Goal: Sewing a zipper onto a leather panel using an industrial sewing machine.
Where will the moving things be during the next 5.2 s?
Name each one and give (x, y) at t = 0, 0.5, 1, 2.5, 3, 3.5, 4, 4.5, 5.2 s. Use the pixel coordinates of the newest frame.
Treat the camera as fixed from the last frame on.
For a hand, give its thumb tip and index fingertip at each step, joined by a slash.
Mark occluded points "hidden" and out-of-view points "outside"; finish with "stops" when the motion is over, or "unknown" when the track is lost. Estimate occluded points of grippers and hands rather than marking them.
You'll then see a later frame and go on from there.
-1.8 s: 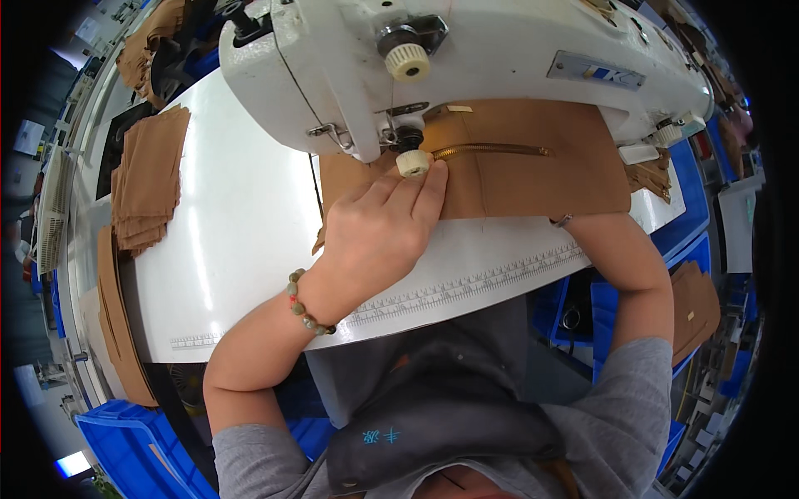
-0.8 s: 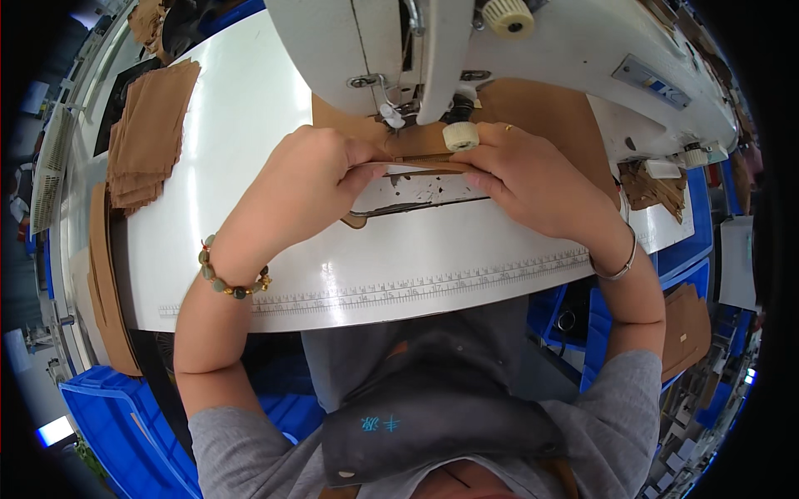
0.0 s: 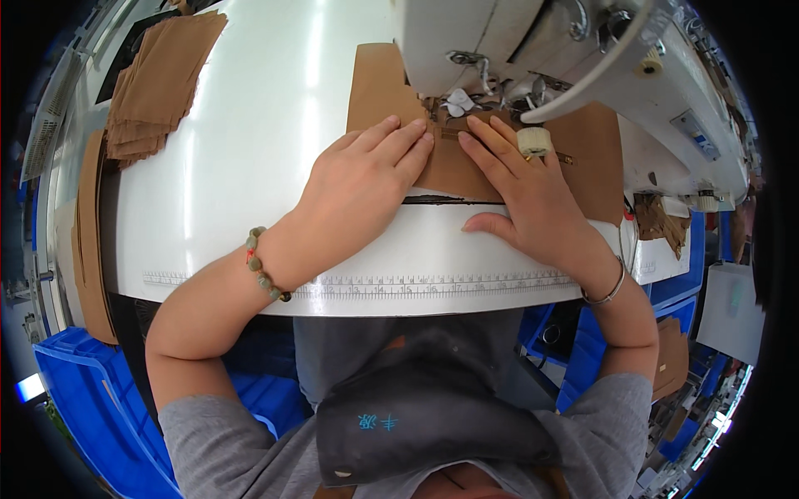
brown leather panel with gold zipper: (489, 135) (487, 127) (490, 127) (495, 120) (515, 125) (515, 125) (518, 121) (517, 120) (482, 226)
left hand: (392, 171)/(424, 134) (402, 167)/(430, 133) (406, 166)/(428, 132) (412, 170)/(432, 129) (424, 180)/(426, 140) (422, 180)/(425, 138) (419, 175)/(419, 134) (422, 171)/(418, 135) (399, 159)/(405, 114)

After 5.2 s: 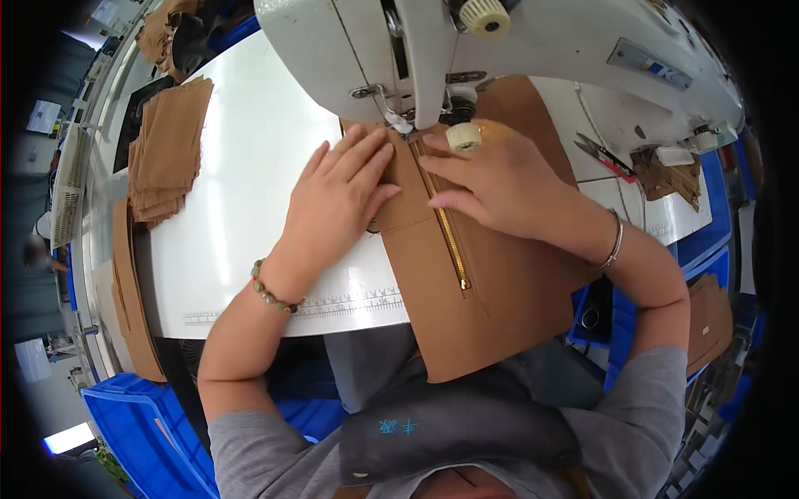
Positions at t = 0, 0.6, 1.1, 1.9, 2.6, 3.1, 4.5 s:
left hand: (385, 180)/(381, 138) (404, 214)/(397, 158) (412, 224)/(399, 159) (416, 229)/(403, 159) (419, 218)/(405, 151) (378, 221)/(363, 183) (444, 319)/(437, 294)
right hand: (434, 206)/(438, 177) (432, 222)/(424, 162) (437, 219)/(424, 160) (440, 227)/(428, 152) (451, 258)/(440, 188) (474, 338)/(449, 299) (596, 214)/(571, 183)

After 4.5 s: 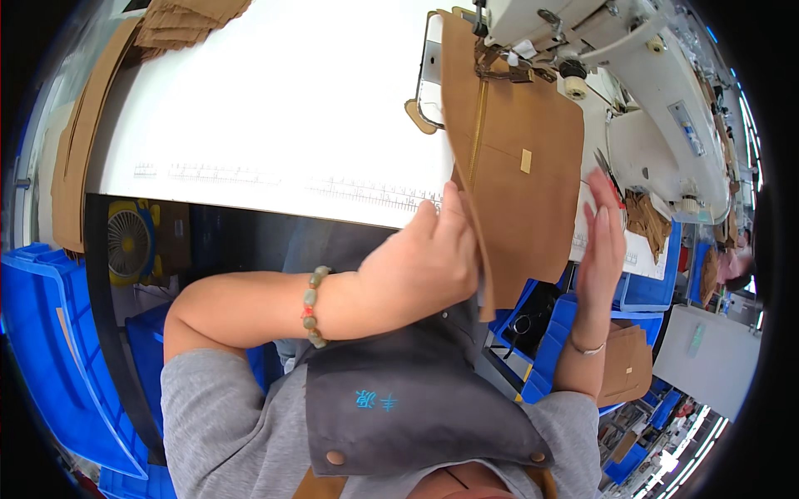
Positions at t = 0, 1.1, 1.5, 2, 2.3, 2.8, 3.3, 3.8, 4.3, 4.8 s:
brown leather panel with gold zipper: (509, 162) (524, 159) (526, 157) (518, 159) (505, 161) (496, 160) (498, 160) (495, 156) (499, 144) (503, 122)
left hand: (448, 250)/(450, 222) (463, 244)/(454, 227) (455, 244)/(452, 223) (451, 252)/(451, 228) (434, 275)/(453, 244) (382, 251)/(402, 244) (431, 211)/(457, 153) (432, 232)/(465, 149) (443, 211)/(465, 134) (453, 157)/(467, 87)
right hand: (598, 212)/(581, 183) (554, 193)/(547, 178) (558, 184)/(558, 161) (521, 250)/(526, 219) (596, 218)/(595, 203) (446, 263)/(453, 220) (451, 272)/(457, 224) (460, 241)/(477, 163) (462, 227)/(480, 143) (464, 173)/(481, 102)

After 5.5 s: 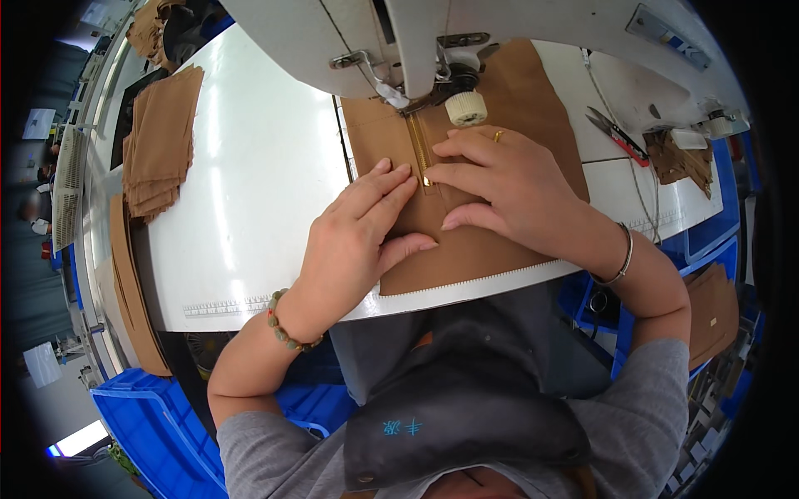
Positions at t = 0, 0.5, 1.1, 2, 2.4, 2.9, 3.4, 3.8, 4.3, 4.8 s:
brown leather panel with gold zipper: (462, 140) (463, 140) (451, 115) (447, 109) (444, 107) (446, 108) (446, 105) (455, 122) (489, 151) (485, 150)
left hand: (424, 246)/(411, 182) (426, 247)/(415, 182) (419, 187)/(403, 130) (427, 209)/(412, 145) (425, 192)/(406, 129) (424, 193)/(403, 131) (423, 189)/(403, 128) (418, 180)/(399, 129) (419, 208)/(397, 136) (424, 209)/(399, 136)
right hand: (451, 222)/(439, 177) (456, 231)/(437, 183) (445, 186)/(426, 134) (444, 197)/(431, 139) (442, 184)/(428, 127) (440, 180)/(429, 129) (439, 181)/(429, 130) (479, 162)/(486, 118) (456, 257)/(446, 221) (437, 192)/(425, 142)

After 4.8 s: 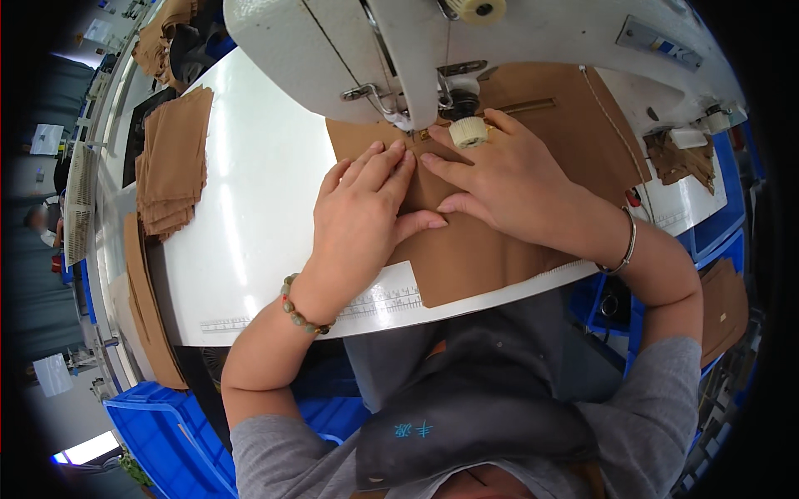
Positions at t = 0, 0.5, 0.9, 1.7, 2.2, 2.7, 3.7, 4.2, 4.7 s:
brown leather panel with gold zipper: (489, 165) (488, 159) (489, 157) (493, 153) (495, 155) (489, 150) (507, 142) (499, 161) (496, 266)
red-handled thread snips: (632, 197) (632, 197) (632, 197) (632, 197) (632, 197) (632, 197) (632, 197) (646, 187) (626, 187)
left hand: (433, 224)/(407, 154) (435, 216)/(400, 150) (432, 212)/(403, 147) (432, 207)/(400, 141) (433, 210)/(401, 143) (430, 198)/(402, 141) (410, 201)/(412, 156) (447, 241)/(432, 184) (451, 339)/(444, 299)
right hand: (445, 207)/(432, 159) (443, 199)/(430, 150) (437, 195)/(429, 148) (481, 73)/(484, 73) (470, 119)/(502, 121) (438, 226)/(443, 188) (397, 252)/(375, 211) (646, 198)/(645, 170) (626, 195)/(620, 166)

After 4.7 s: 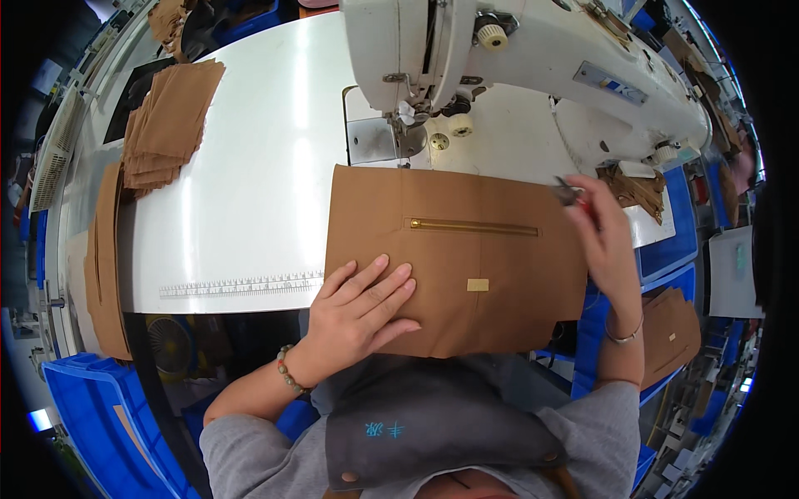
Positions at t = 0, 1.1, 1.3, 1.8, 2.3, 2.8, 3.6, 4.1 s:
brown leather panel with gold zipper: (459, 256) (457, 251) (460, 252) (528, 263) (657, 338) (670, 332) stops
red-handled thread snips: (576, 197) (588, 182) (591, 184) hidden hidden hidden hidden hidden
brown zipper with gold teeth: hidden hidden hidden hidden hidden hidden (643, 188) (494, 235)
left hand: (410, 328)/(409, 284) (414, 310)/(411, 281) (410, 307)/(408, 279) (352, 304)/(342, 267) (339, 275)/(326, 240) (342, 277)/(330, 243) (364, 287)/(344, 247) (350, 256)/(350, 218)
right hand: (575, 207)/(572, 185) (586, 187)/(582, 166) (592, 191)/(592, 172) (546, 233)/(565, 221) (688, 329)/(695, 336) (646, 198)/(644, 193) (659, 194)/(660, 185) (504, 227)/(502, 219)

